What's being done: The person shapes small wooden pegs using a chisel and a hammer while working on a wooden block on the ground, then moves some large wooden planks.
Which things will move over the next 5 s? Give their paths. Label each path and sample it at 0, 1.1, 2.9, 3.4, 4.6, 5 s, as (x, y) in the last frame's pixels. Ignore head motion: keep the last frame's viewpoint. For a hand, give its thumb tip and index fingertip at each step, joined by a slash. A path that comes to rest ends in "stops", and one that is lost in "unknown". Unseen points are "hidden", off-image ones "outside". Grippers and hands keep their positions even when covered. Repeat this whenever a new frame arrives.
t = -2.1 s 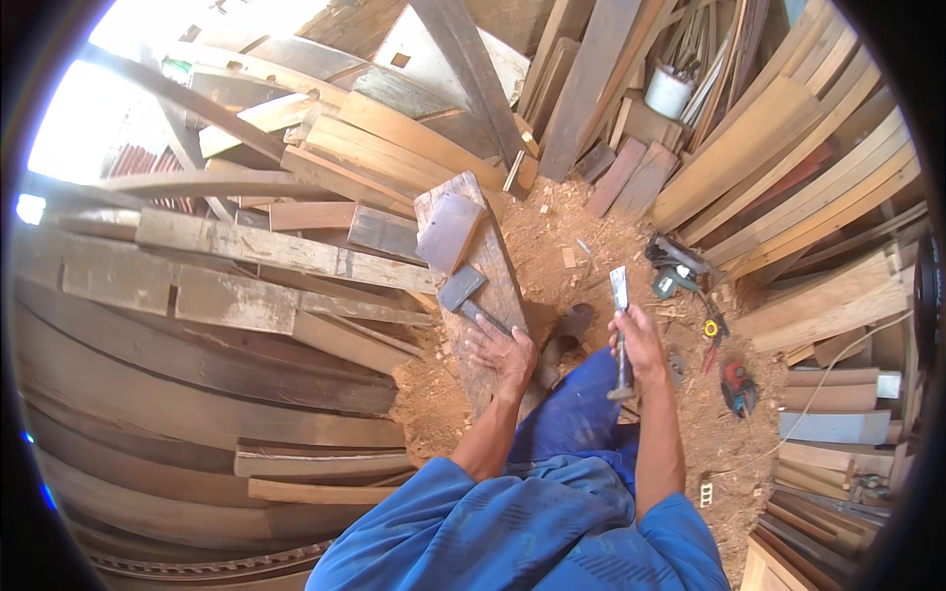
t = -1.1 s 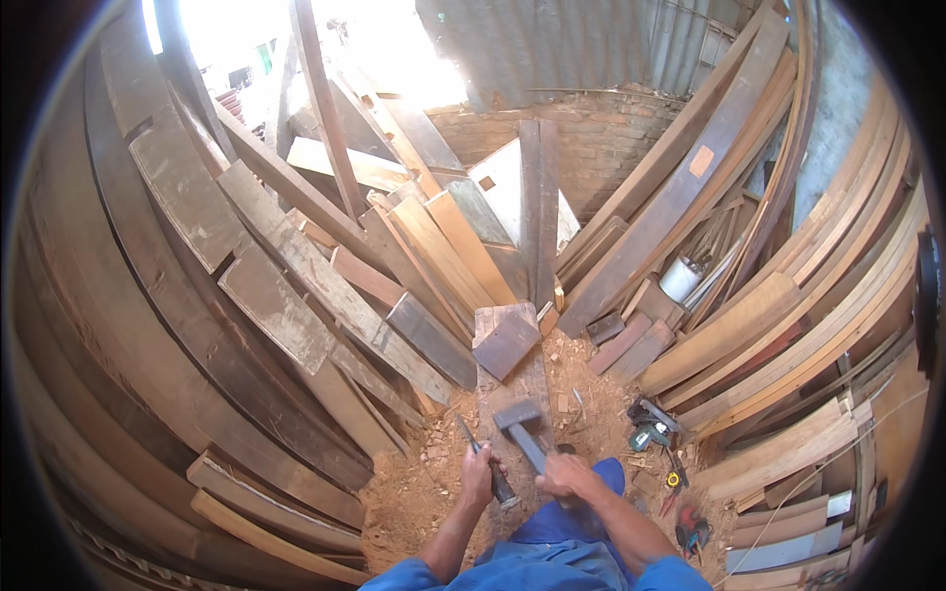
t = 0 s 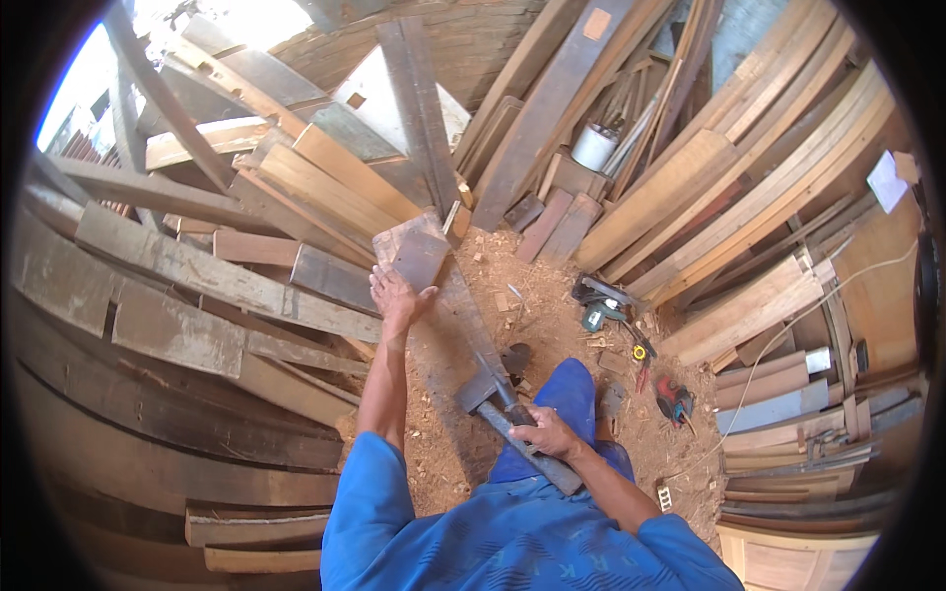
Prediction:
heavy square-headed hammer: (510, 428) (510, 428) (694, 379) (730, 412) (764, 402) (597, 220)
wide wood chisel: (506, 393) (540, 386) (454, 283) (449, 284) (446, 295) (440, 300)
flat reddish-brown wooden block: (418, 257) (441, 363) (462, 359) stops
left hand: (429, 292)/(379, 265) (421, 380)/(413, 359) (486, 277)/(478, 280) (484, 273)/(468, 276) (478, 283)/(466, 284) (465, 288)/(457, 291)
right hand: (512, 431)/(511, 425) (531, 407)/(527, 409) (638, 415)/(655, 374) (684, 431)/(708, 385) (735, 412)/(751, 346) (576, 307)/(581, 267)

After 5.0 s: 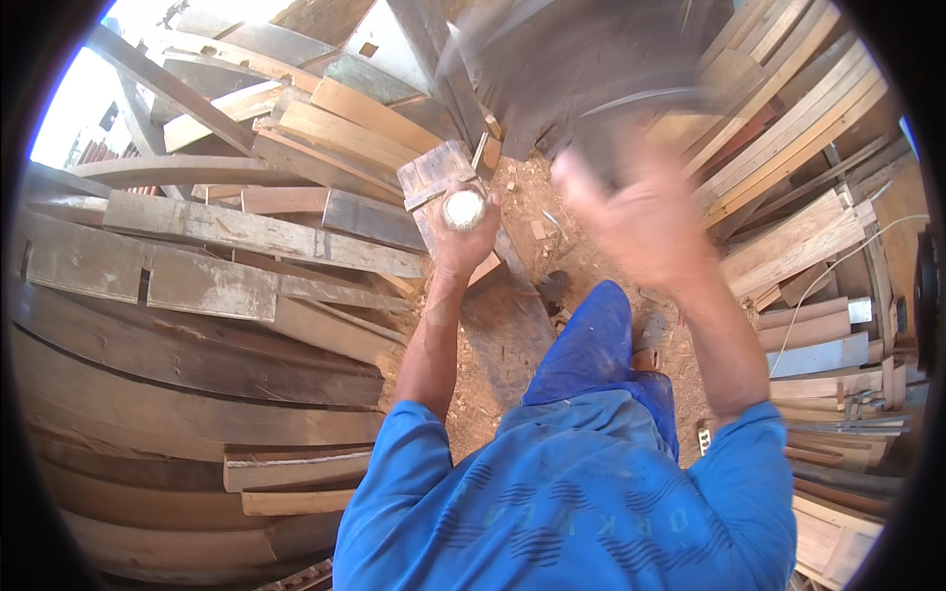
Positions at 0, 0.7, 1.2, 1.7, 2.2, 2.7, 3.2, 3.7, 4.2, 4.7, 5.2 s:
heavy square-headed hammer: (599, 103) (536, 247) (569, 339) (523, 322) (500, 299) stops
wide wood chisel: (464, 213) (488, 258) (374, 249) (460, 298) (470, 323) (469, 322) (479, 318) (493, 286) (480, 320) (464, 319) (483, 291)
thin wooden peg: hidden hidden hidden hidden hidden hidden (570, 244) (567, 262) (606, 274) (608, 248) (579, 287)
left hand: (489, 199)/(481, 202) (510, 229)/(503, 215) (405, 231)/(397, 227) (475, 302)/(463, 281) (509, 311)/(485, 294) (503, 314)/(480, 307) (502, 318)/(487, 308) (518, 295)/(501, 288) (501, 321)/(486, 310) (490, 319)/(470, 315) (501, 297)/(478, 293)
right hand: (584, 191)/(589, 152) (564, 266)/(570, 244) (547, 342)/(552, 345) (507, 325)/(512, 324) (540, 336)/(540, 328) (600, 284)/(600, 280) (589, 276)/(584, 268) (570, 267)/(570, 261) (600, 284)/(601, 285) (608, 246)/(607, 249) (578, 267)/(582, 256)

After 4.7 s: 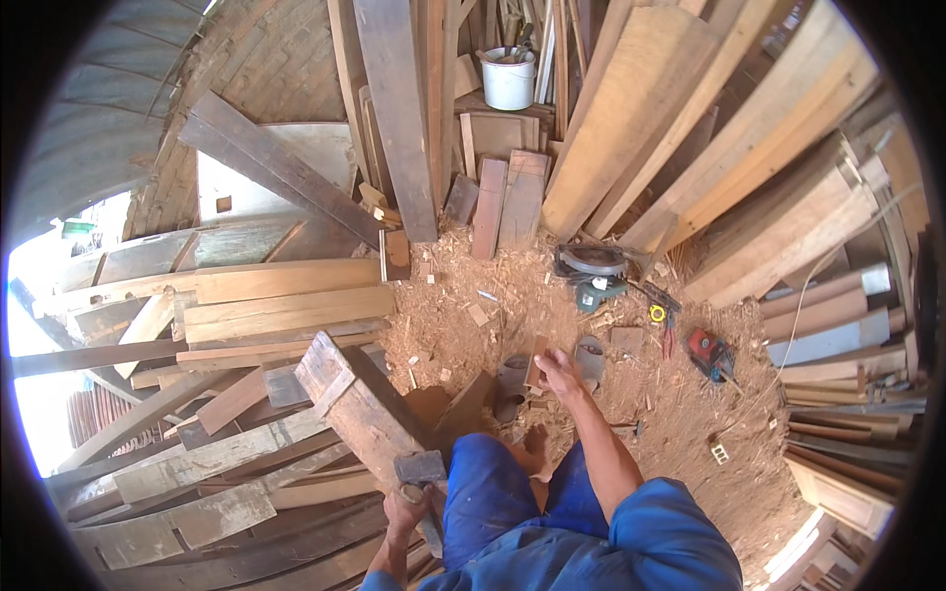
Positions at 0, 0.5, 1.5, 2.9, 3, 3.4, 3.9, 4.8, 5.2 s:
heavy square-headed hammer: (423, 488) (423, 488) (432, 479) outside outside outside outside (338, 585) (406, 542)
wide wood chisel: (409, 496) (419, 460) (381, 501) (328, 497) (335, 493) (340, 488) (338, 490) (361, 512) (351, 532)
thin wooden peg: (535, 365) (487, 489) (390, 514) (387, 530) stops
left hand: (431, 490)/(415, 486) (435, 464)/(417, 459) (395, 498)/(383, 494) (333, 484)/(331, 487) (337, 480)/(335, 484) (345, 476)/(343, 479) (339, 477)/(338, 479) (359, 496)/(355, 496) (355, 519)/(350, 519)
right hand: (536, 360)/(539, 353) (481, 461)/(485, 440) (435, 503)/(431, 480) outside outside outside outside (408, 534)/(399, 514) (420, 491)/(431, 472)

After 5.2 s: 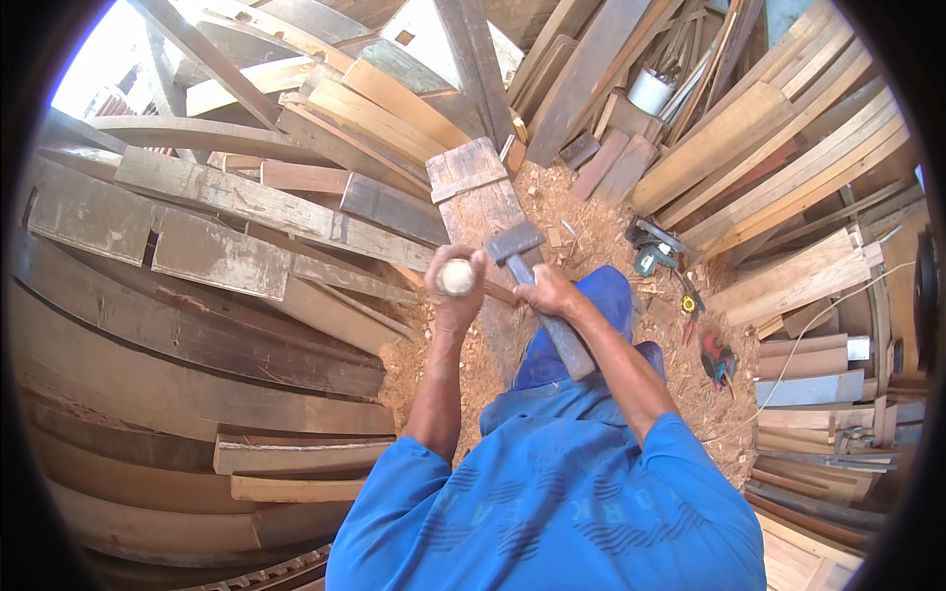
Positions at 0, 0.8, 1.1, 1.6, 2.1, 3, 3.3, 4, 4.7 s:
wide wood chisel: (457, 278) (558, 313) (574, 306) (591, 296) (605, 300) (564, 366) (575, 392) (659, 353) (677, 353)
thin wooden peg: (500, 294) (470, 292) (473, 282) (568, 297) (564, 289) (548, 243) (562, 274) hidden hidden
left hand: (483, 255)/(474, 256) (494, 295)/(464, 294) (484, 294)/(475, 292) (510, 297)/(517, 301) (525, 311)/(506, 281) (540, 264)/(558, 276) (546, 292)/(561, 304) (622, 326)/(613, 361) (651, 321)/(661, 342)
right hand: (517, 294)/(527, 288) (543, 298)/(540, 303) (553, 291)/(554, 293) (572, 280)/(572, 280) (600, 275)/(597, 267) (567, 316)/(552, 316) (572, 346)/(559, 350) (662, 319)/(651, 308) (689, 325)/(683, 318)

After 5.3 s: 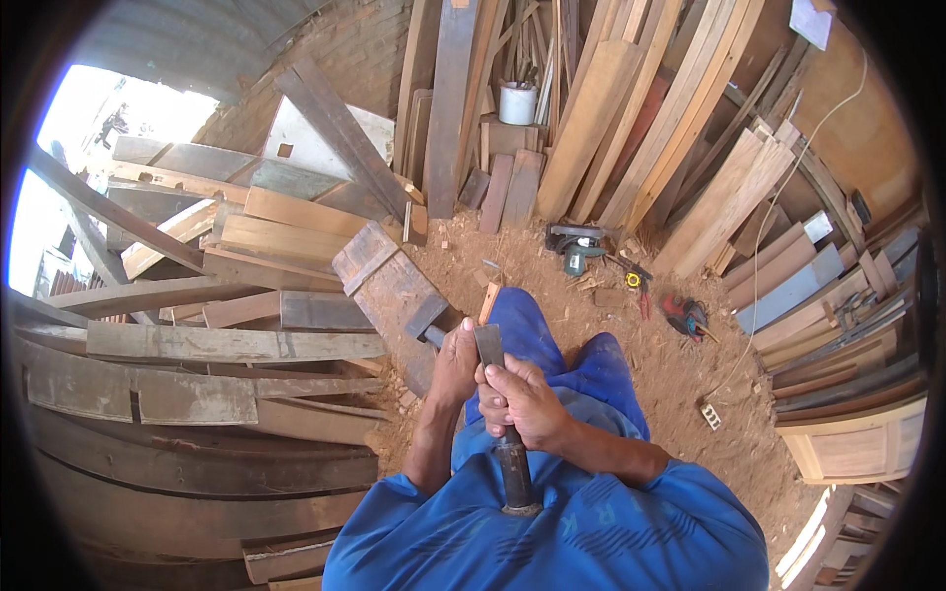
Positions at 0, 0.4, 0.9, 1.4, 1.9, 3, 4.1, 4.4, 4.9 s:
wide wood chisel: (504, 418) (517, 416) (524, 408) (505, 411) (476, 389) (571, 393) (511, 405) (574, 401) (544, 340)
thin wooden peg: (488, 306) (493, 318) (502, 319) (450, 305) (440, 313) hidden (498, 294) (517, 402) (512, 336)
left hand: (467, 316)/(492, 343) (475, 335)/(506, 351) (485, 335)/(510, 359) (441, 324)/(462, 326) (419, 327)/(439, 329) (443, 402)/(468, 405) (484, 308)/(502, 328) (507, 405)/(509, 427) (498, 339)/(512, 361)
right hand: (489, 366)/(482, 378) (506, 368)/(494, 379) (515, 364)/(502, 376) (495, 367)/(487, 373) (464, 342)/(454, 351) (555, 353)/(541, 361) (508, 350)/(495, 364) (578, 365)/(566, 385) (525, 314)/(516, 312)

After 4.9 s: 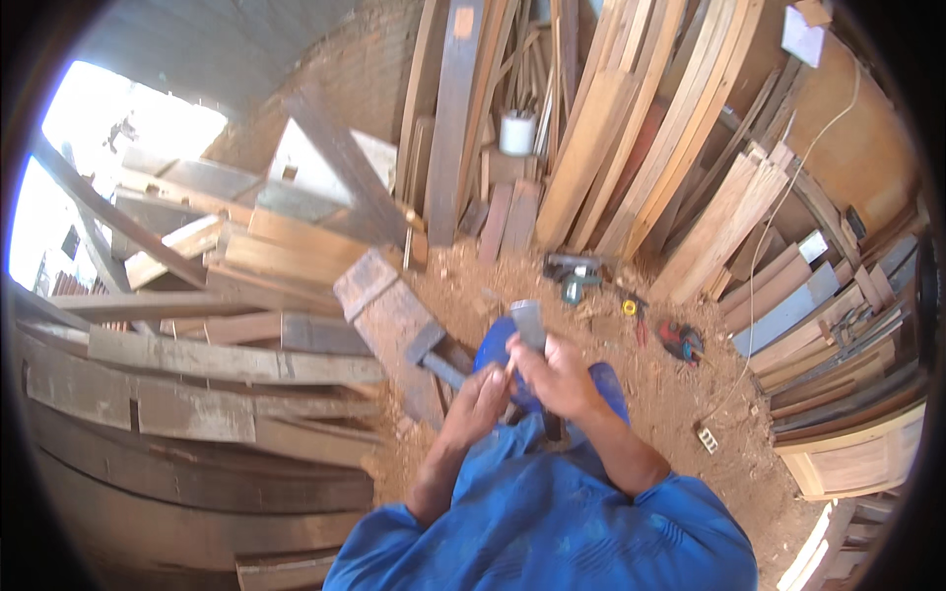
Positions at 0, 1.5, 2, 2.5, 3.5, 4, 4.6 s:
wide wood chisel: (540, 369) (551, 368) (525, 390) (517, 392) (515, 375) (492, 436) (541, 372)
thin wooden peg: (510, 365) (514, 376) (442, 388) hidden hidden hidden hidden
thin wooden peg: (440, 396) (440, 396) (424, 400) (429, 407) (472, 360) (462, 353) (456, 359)
left hand: (496, 368)/(509, 389) (487, 386)/(499, 376) (446, 406)/(431, 408) (450, 410)/(448, 414) (467, 367)/(484, 379) (451, 366)/(471, 375) (452, 372)/(458, 370)
right hand: (522, 344)/(513, 343) (523, 353)/(527, 355) (493, 374)/(498, 371) (486, 376)/(492, 376) (507, 333)/(493, 333) (477, 400)/(468, 408) (521, 342)/(512, 337)

